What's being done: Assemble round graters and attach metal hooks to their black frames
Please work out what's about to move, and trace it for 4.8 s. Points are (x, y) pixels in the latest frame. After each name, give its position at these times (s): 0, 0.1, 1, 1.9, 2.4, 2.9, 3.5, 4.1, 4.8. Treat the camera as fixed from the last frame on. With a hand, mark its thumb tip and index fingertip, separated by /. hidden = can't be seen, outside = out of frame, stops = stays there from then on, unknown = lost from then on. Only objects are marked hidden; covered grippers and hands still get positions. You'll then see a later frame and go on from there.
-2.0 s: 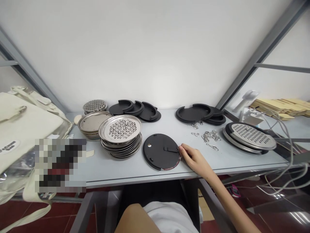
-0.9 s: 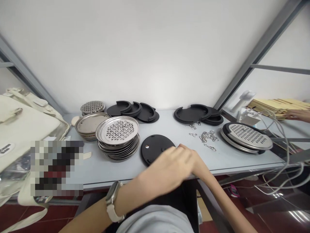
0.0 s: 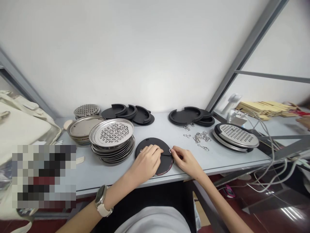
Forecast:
left hand: (159, 157)/(164, 153) (160, 164)/(163, 152) (158, 176)/(152, 150) (158, 175)/(156, 155) stops

